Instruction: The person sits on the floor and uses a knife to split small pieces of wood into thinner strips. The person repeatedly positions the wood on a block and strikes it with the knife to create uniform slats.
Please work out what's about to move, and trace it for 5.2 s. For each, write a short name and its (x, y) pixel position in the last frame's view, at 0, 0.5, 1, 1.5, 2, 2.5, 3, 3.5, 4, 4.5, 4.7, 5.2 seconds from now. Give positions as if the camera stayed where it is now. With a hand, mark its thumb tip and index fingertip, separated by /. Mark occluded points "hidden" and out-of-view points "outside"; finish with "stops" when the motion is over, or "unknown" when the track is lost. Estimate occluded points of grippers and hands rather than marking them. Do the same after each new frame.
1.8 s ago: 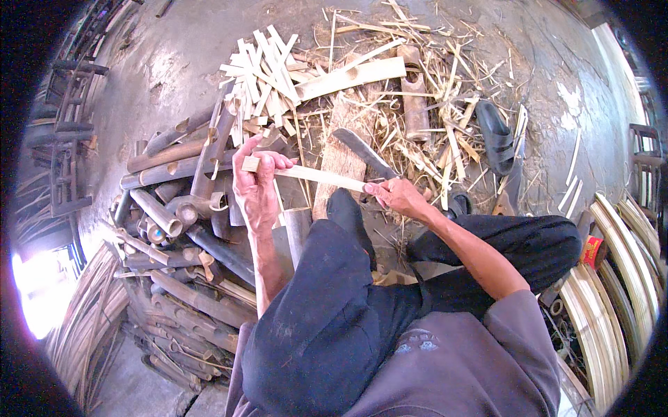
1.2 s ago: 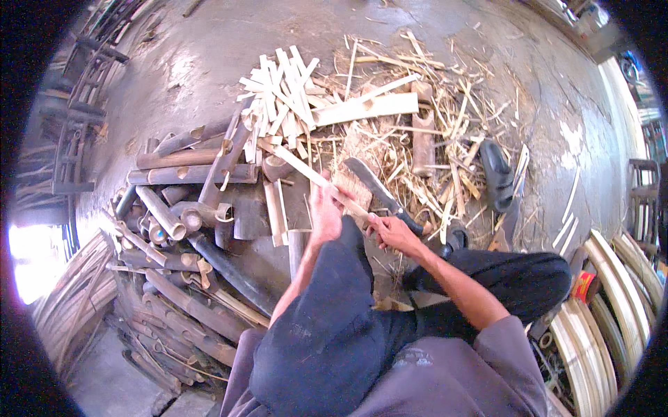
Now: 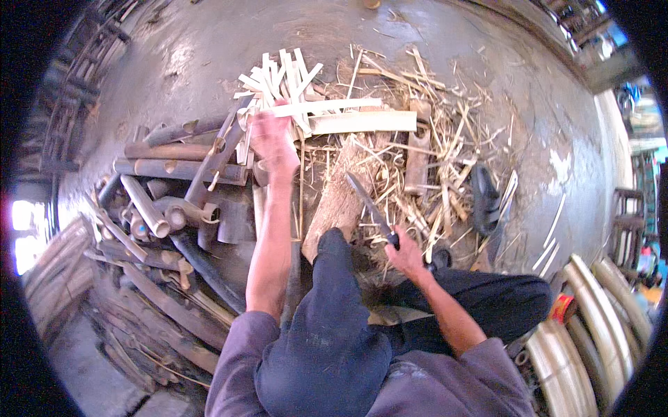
long black-handled knife: (374, 212) (343, 233) (325, 212) (363, 215) (325, 211) (371, 202) (425, 150) (338, 210) (432, 143) (446, 112) (405, 164) (412, 222)
pale bamboo slat: (319, 106) (326, 208) (347, 206) (361, 210) (378, 209) (329, 180) (363, 197) (348, 184) (289, 166) (287, 100) stops
wide curved bamboo piece: (362, 122) (362, 122) (362, 122) (362, 122) (362, 122) (362, 122) (362, 122) (362, 122) (362, 122) (362, 122) (373, 120) (382, 104)
left hand: (278, 114)/(277, 108) (243, 187)/(250, 179) (253, 187)/(272, 187) (254, 191)/(278, 179) (276, 189)/(286, 181) (322, 180)/(326, 174) (322, 250)/(333, 233) (320, 220)/(318, 227) (289, 185)/(292, 190) (306, 142)/(301, 136) (329, 137)/(328, 129) (345, 115)/(345, 117)
right hand: (389, 244)/(396, 229) (347, 244)/(352, 242) (352, 247)/(361, 247) (371, 237)/(374, 245) (339, 243)/(344, 242) (375, 231)/(384, 225) (419, 172)/(428, 165) (376, 221)/(381, 211) (433, 183)/(439, 185) (398, 166)/(396, 169) (369, 168)/(371, 165) (403, 259)/(400, 266)

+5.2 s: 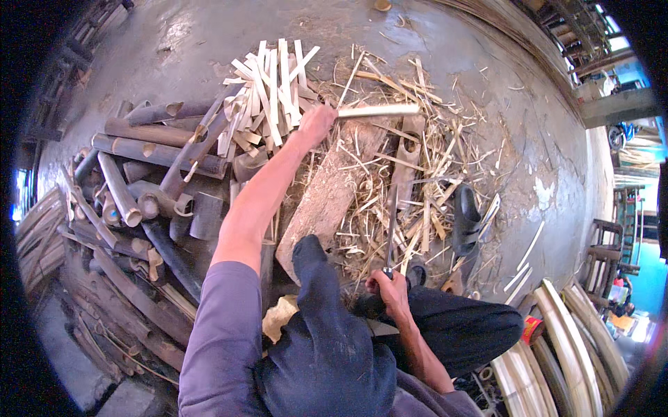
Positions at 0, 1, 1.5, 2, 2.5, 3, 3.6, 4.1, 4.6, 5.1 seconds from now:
long black-handled knife: (391, 238) (404, 198) (387, 201) (382, 198) (387, 193) (405, 187) (383, 171) (424, 160) (379, 181) (290, 218)
wide curved bamboo piece: (376, 111) (331, 163) (350, 188) (351, 190) (354, 188) (376, 165) (364, 149) (417, 178) stops
narrow bamboo strip with dark skin: hidden hidden hidden hidden hidden hidden hidden (375, 158) (295, 171) (307, 197)
left hand: (335, 117)/(335, 119) (343, 176)/(332, 164) (356, 198)/(353, 187) (361, 202)/(354, 194) (368, 198)/(362, 189) (375, 191)/(370, 176) (366, 192)/(360, 157) (365, 175)/(362, 166) (297, 179)/(303, 175) (299, 237)/(298, 214)
right hand: (377, 271)/(374, 278) (413, 254)/(409, 222) (398, 255)/(389, 220) (388, 253)/(385, 222) (388, 255)/(394, 226) (399, 265)/(409, 233) (383, 221)/(392, 211) (430, 209)/(440, 201) (389, 229)/(397, 211) (335, 222)/(344, 218)

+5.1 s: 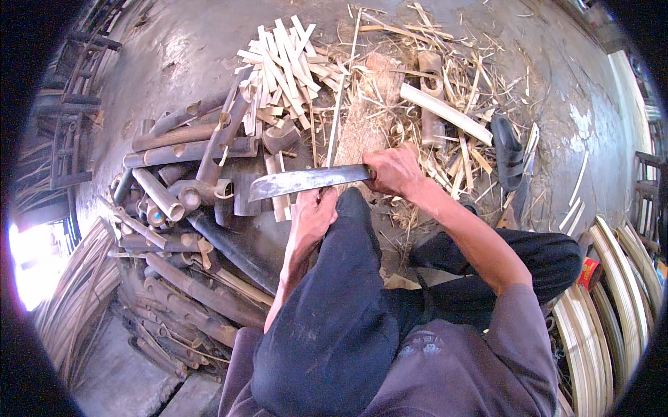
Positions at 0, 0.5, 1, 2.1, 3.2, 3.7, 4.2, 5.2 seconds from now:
long black-handled knife: (322, 177) (313, 181) (331, 132) (321, 157) (383, 163) (294, 150) (375, 159) (369, 171)
narrow bamboo strip with dark skin: (332, 151) (325, 169) (334, 203) (324, 179) (295, 142) (313, 145) (310, 139) (286, 128)
left hand: (332, 191)/(328, 170) (314, 178)/(326, 177) (310, 202)/(332, 195) (316, 187)/(328, 198) (288, 133)/(285, 122) (251, 140)/(238, 132) (243, 133)/(227, 127) (313, 125)/(291, 113)
right hand: (368, 172)/(376, 165) (362, 183)/(370, 173) (375, 145)/(381, 135) (372, 166)/(376, 155) (398, 192)/(398, 180) (329, 187)/(333, 182) (380, 183)/(388, 189) (383, 189)/(386, 195)

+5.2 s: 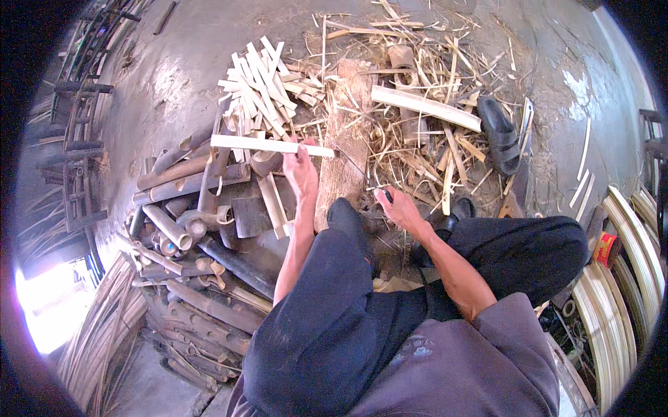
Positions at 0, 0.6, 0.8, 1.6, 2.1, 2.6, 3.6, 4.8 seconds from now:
long black-handled knife: (363, 174) (356, 175) (363, 173) (327, 180) (325, 174) (354, 169) (356, 162) (344, 127)
narrow bamboo strip with dark skin: (272, 146) (274, 173) (282, 170) (297, 176) (292, 177) (295, 175) (312, 209) (332, 157)
left hand: (298, 140)/(276, 131) (273, 161)/(281, 158) (214, 173)/(227, 162) (230, 193)/(254, 195) (221, 194)/(240, 187) (226, 189)/(246, 184) (301, 174)/(313, 168) (341, 159)/(336, 150)
right hand: (378, 191)/(385, 195) (374, 206)/(377, 189) (372, 200)/(378, 188) (347, 200)/(359, 197) (350, 203)/(359, 200) (359, 190)/(371, 190) (373, 180)/(384, 193) (372, 178)/(359, 164)

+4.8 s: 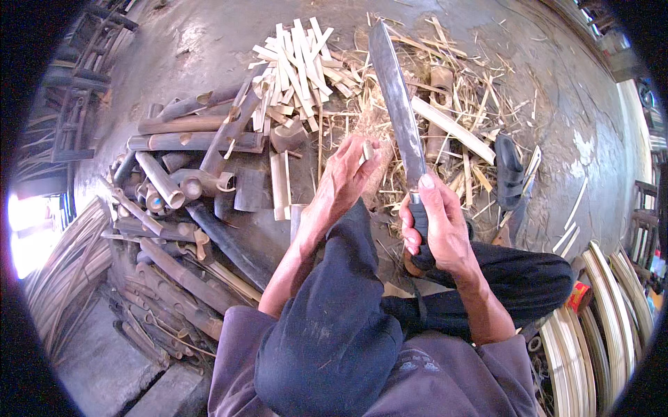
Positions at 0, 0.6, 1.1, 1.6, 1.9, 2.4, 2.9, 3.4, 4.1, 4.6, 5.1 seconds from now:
long black-handled knife: (403, 125) (395, 123) (395, 124) (394, 128) (389, 126) (378, 123) (375, 123) (344, 160) (305, 185) (354, 175) (395, 145)
narrow bamboo strip with dark skin: (368, 152) (379, 151) (380, 150) (381, 151) (382, 150) (377, 152) (377, 155) (341, 166) (308, 170) (300, 169) (343, 138)
left hand: (377, 156)/(374, 147) (385, 161)/(379, 148) (387, 161)/(384, 145) (385, 161)/(384, 145) (386, 161)/(385, 144) (384, 154)/(384, 137) (380, 175)/(377, 150) (310, 168)/(321, 182) (255, 177)/(273, 184) (246, 178)/(265, 180) (341, 132)/(341, 117)
right hand: (422, 179)/(403, 164) (420, 169)/(403, 200) (420, 169)/(404, 196) (416, 172)/(390, 162) (407, 179)/(394, 154) (398, 178)/(393, 146) (390, 188)/(388, 156) (365, 200)/(369, 188) (353, 207)/(354, 215) (379, 198)/(377, 207) (406, 179)/(401, 164)

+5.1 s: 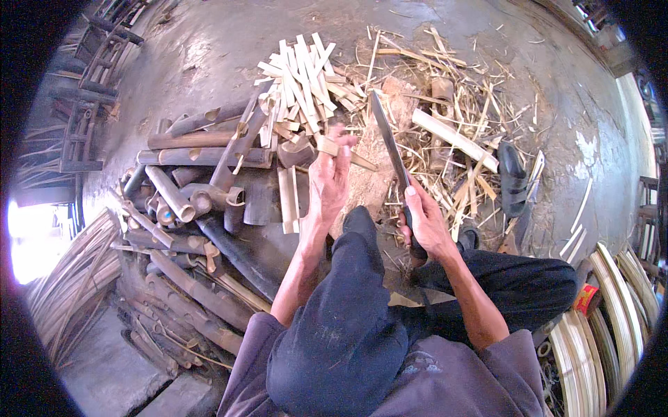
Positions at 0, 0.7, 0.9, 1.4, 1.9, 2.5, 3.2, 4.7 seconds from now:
long black-handled knife: (396, 158) (394, 144) (395, 144) (398, 143) (397, 142) (380, 134) (389, 125) (426, 128)
narrow bamboo strip with dark skin: (344, 154) (387, 166) (388, 165) (390, 162) (392, 162) (383, 165) (376, 161) (420, 159)
left hand: (342, 149)/(341, 133) (391, 178)/(391, 156) (390, 178)/(391, 155) (395, 176)/(393, 155) (395, 173)/(393, 154) (388, 170)/(387, 151) (379, 204)/(347, 162) (459, 127)/(446, 123)
right hand: (408, 191)/(402, 176) (420, 188)/(405, 212) (420, 187)/(399, 205) (421, 188)/(400, 174) (414, 192)/(403, 168) (401, 197)/(396, 163) (404, 203)/(398, 169) (435, 172)/(432, 170)

